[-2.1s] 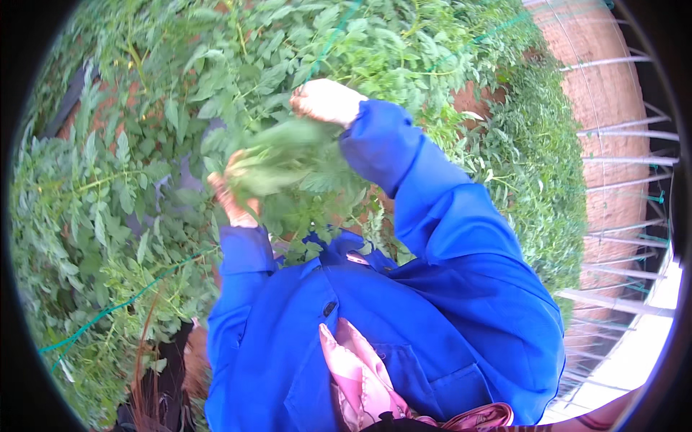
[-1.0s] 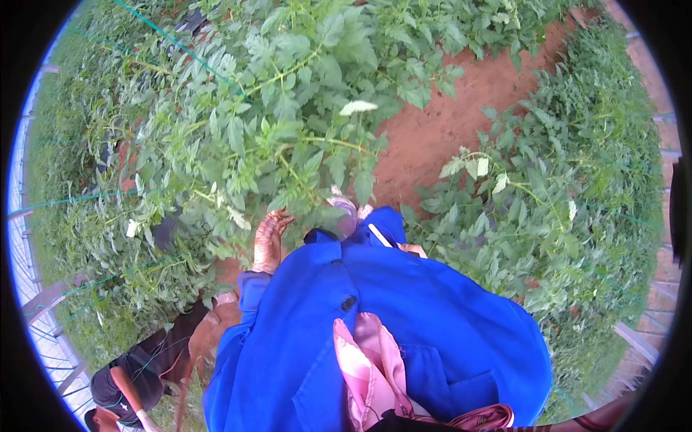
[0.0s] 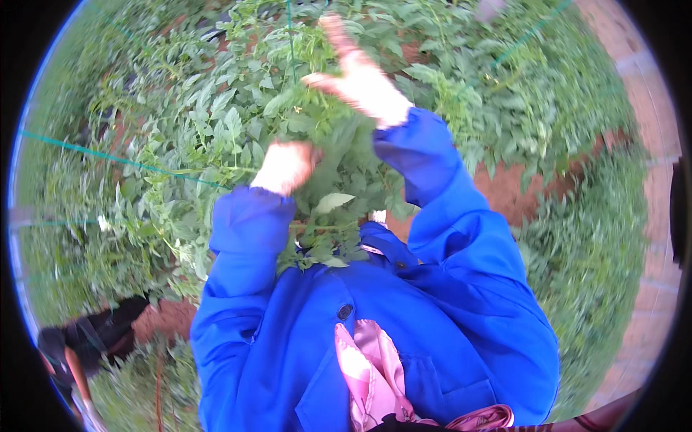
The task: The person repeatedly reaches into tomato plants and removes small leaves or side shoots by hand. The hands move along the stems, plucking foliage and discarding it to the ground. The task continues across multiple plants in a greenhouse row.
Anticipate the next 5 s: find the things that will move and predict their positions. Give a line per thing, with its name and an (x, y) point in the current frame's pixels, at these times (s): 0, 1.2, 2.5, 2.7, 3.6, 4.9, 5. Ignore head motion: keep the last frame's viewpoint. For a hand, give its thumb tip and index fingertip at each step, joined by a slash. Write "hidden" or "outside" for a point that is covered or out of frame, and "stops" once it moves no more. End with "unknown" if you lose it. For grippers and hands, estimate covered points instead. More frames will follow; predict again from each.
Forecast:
bushy tomato vine: (254, 162) (254, 162) (254, 162) (254, 162) (254, 162) (282, 232) (278, 235)
flowering tomato vine: (314, 97) (345, 113) (377, 82) (336, 94) stops
green support twine: (290, 38) (354, 0) (330, 20) stops
left hand: (313, 159)/(305, 158) (359, 96)/(346, 84) (363, 132)/(350, 102) (369, 225)/(366, 192) (243, 286)/(243, 270) (293, 234)/(300, 225) (285, 238)/(292, 226)
right hand: (312, 86)/(329, 27) (304, 110)/(302, 103) (412, 122)/(406, 110) (410, 133)/(397, 134) (264, 165)/(265, 149) (309, 204)/(304, 202) (318, 198)/(313, 197)

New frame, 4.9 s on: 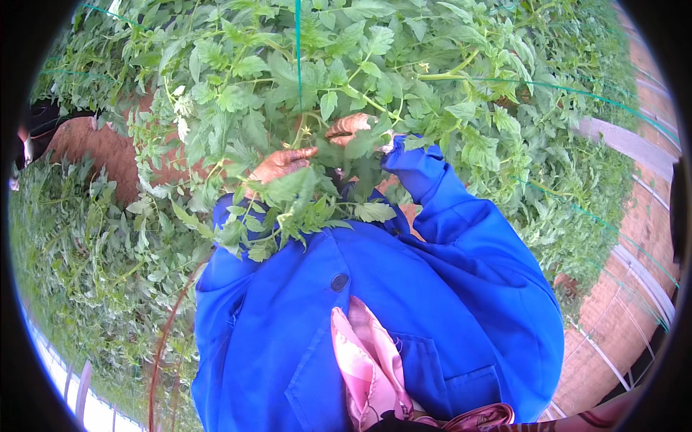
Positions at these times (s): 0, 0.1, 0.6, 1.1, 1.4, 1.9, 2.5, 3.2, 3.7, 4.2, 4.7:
bushy tomato vine: (287, 146) (279, 145) (272, 139) (262, 95) (309, 61) (384, 81) (315, 72) (293, 50) (297, 76) stops
flowering tomato vine: (460, 86) (460, 86) (460, 86) (460, 86) (460, 86) (460, 86) (460, 86) (460, 86) (460, 86) (460, 86) (498, 156)
green support twine: (298, 54) (298, 54) (308, 54) (426, 32) (362, 26) (345, 24) (309, 13) stops
left hand: (305, 164)/(316, 158) (294, 162)/(306, 152) (273, 170)/(277, 150) (272, 97)/(272, 88) (333, 64)/(336, 53) (321, 99)/(321, 87) (324, 120)/(317, 114) (303, 103)/(311, 86) (262, 164)/(268, 151) (415, 233)/(418, 227) (459, 134)/(460, 132)
right hand: (336, 142)/(330, 135) (344, 140)/(338, 134) (324, 100)/(310, 96) (338, 112)/(332, 98) (336, 102)/(342, 48) (454, 187)/(441, 179) (339, 118)/(340, 108) (270, 196)/(246, 166) (402, 245)/(405, 225) (502, 230)/(506, 215) (500, 193)/(497, 179)

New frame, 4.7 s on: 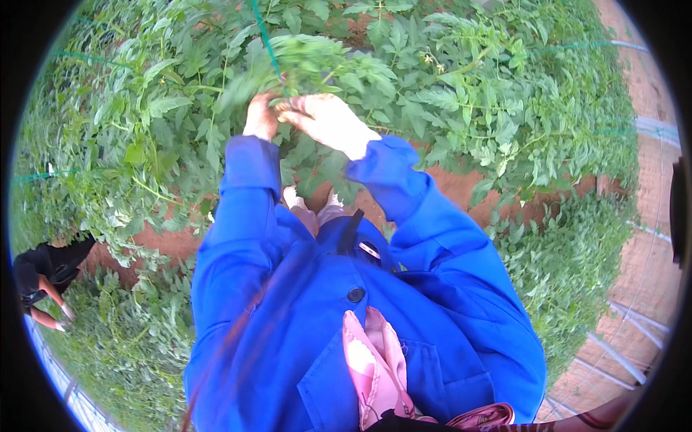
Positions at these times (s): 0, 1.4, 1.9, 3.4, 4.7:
flowering tomato vine: (303, 81) (265, 98) (354, 62) (537, 76) (521, 89)
green support twine: (265, 38) (451, 18) (443, 29) (587, 72) (547, 56)
left hand: (274, 96)/(282, 92) (267, 114)/(270, 103) (329, 106)/(341, 100) (467, 97)/(479, 108) (484, 82)/(481, 82)
right hand: (279, 121)/(283, 108) (310, 90)/(298, 92) (324, 113)/(350, 86) (531, 79)/(519, 79) (561, 126)/(544, 114)

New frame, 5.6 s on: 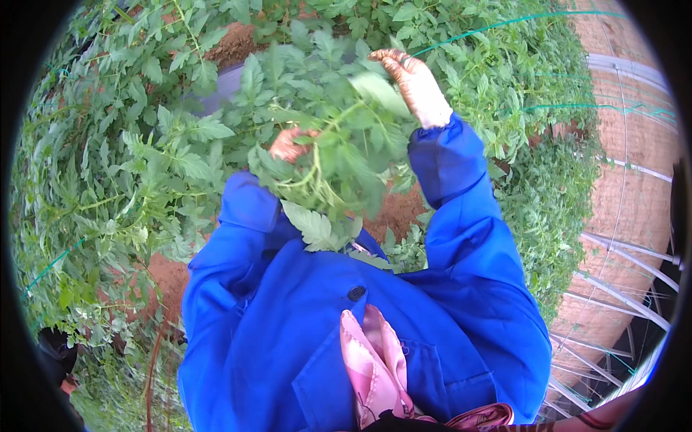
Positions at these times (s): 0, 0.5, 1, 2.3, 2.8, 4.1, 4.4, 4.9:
flowering tomato vine: (330, 146) (320, 81) (358, 73) (360, 108) (339, 167) (459, 99) stops
green support twine: (497, 24) (451, 35) (499, 65) (420, 56) (381, 26) (455, 54) stops
green support twine: (584, 107) (584, 107) (584, 107) (584, 107) (584, 107) (584, 107) (572, 101) (572, 95)
slack green twine: hidden hidden hidden hidden hidden (541, 48) (533, 80) (359, 151)
left hand: (305, 140)/(314, 132) (302, 60)/(315, 56) (342, 64)/(354, 63) (332, 119)/(334, 104) (334, 118)/(339, 117) (366, 183)/(347, 169) (557, 100)/(566, 91) (288, 346)/(256, 335)
right hand: (383, 60)/(372, 56) (349, 87)/(346, 86) (355, 112)/(350, 109) (389, 206)/(383, 190) (330, 110)/(345, 100) (545, 134)/(543, 119) (545, 101)/(532, 92) (540, 84)/(531, 80)

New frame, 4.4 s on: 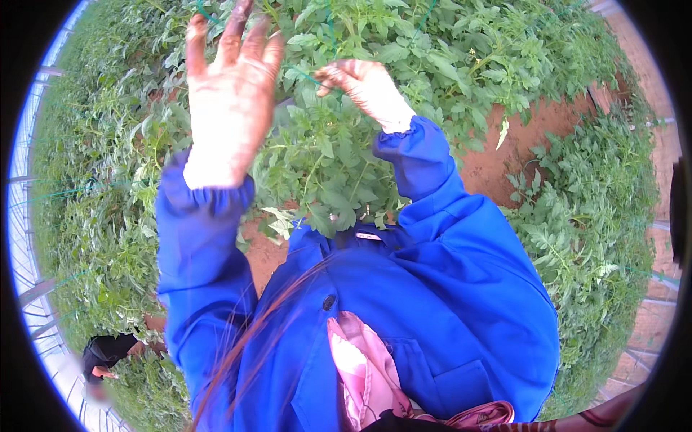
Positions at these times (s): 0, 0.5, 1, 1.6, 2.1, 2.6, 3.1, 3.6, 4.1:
tall tomato vine: (314, 146) (314, 146) (314, 146) (323, 124) (404, 106) (349, 155) (316, 188) (307, 149) (360, 150)
green support twine: (330, 38) (380, 18) (366, 29) (394, 66) (401, 51) (380, 73) (360, 65) (387, 55) (443, 59)
slack green twine: (287, 67) (265, 206) (229, 201) (156, 191) stops
left hand: (236, 91)/(264, 52) (203, 351)/(184, 336) (251, 284)/(250, 270) (309, 143)/(309, 138) (369, 112)/(380, 112) (359, 184)/(375, 171) (300, 206)/(307, 193) (321, 218)/(327, 206) (351, 155)/(360, 148)
right hand: (330, 73)/(321, 74) (375, 42)/(368, 47) (361, 57)/(355, 61) (358, 120)/(348, 121) (376, 104)/(394, 77) (385, 232)/(366, 215) (319, 98)/(318, 97) (347, 85)/(348, 88) (394, 93)/(393, 94)

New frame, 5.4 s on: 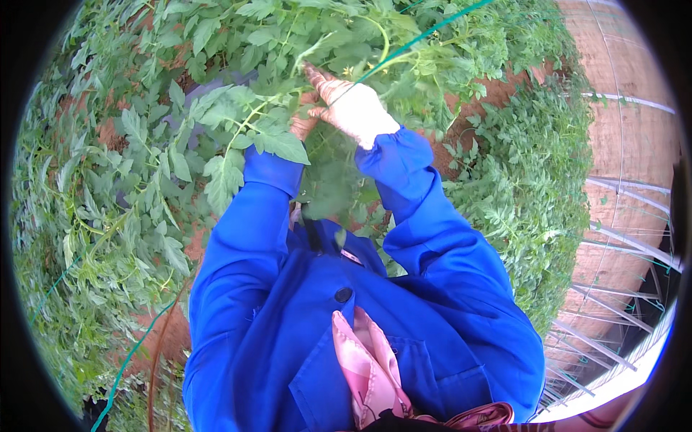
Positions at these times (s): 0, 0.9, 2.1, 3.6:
tall tomato vine: (346, 70) (311, 120) (385, 96) (385, 96)
green support twine: (416, 40) (295, 76) stops
left hand: (306, 84)/(306, 76) (316, 163)/(315, 132) (382, 224)/(374, 202) (482, 64)/(472, 55)
right hand: (318, 109)/(314, 87) (296, 213)/(286, 197) (487, 109)/(482, 99) (498, 39)/(494, 38)

